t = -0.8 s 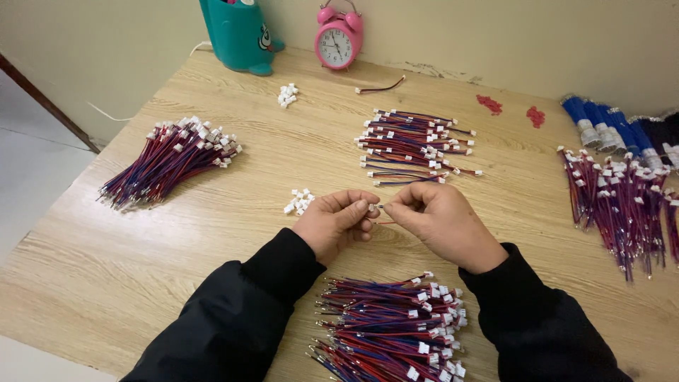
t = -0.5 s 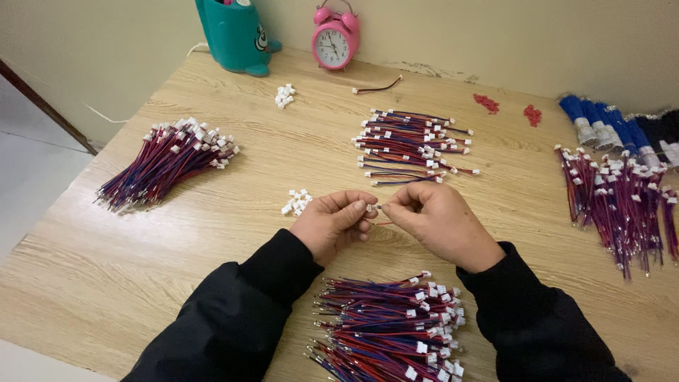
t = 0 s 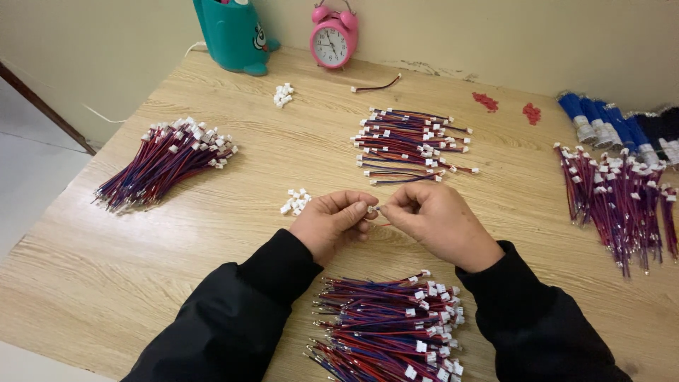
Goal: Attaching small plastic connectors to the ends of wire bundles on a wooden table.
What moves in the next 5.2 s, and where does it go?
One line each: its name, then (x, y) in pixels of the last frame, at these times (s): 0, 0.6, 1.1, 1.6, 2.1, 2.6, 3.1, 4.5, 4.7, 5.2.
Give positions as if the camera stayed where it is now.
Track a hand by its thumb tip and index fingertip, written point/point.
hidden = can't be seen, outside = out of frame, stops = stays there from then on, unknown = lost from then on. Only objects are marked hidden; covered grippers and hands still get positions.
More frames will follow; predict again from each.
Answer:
small white plastic connector: (370, 210) (371, 211) (371, 210) (370, 211) (371, 210) (370, 211) (374, 209) (372, 206) (371, 205) (364, 197)
red and blue wire pair: (387, 223) (386, 221) (384, 222) (386, 223) (383, 222) (382, 223) (384, 223) (381, 219) (381, 220) (380, 206)
right hand: (384, 211)/(388, 213) (387, 212)/(387, 215) (387, 215)/(389, 215) (383, 212)/(384, 213) (383, 214)/(385, 212) (379, 214)/(380, 214) (381, 212)/(379, 214) (378, 209)/(377, 211) (377, 210)/(377, 211) (373, 209)/(370, 208)

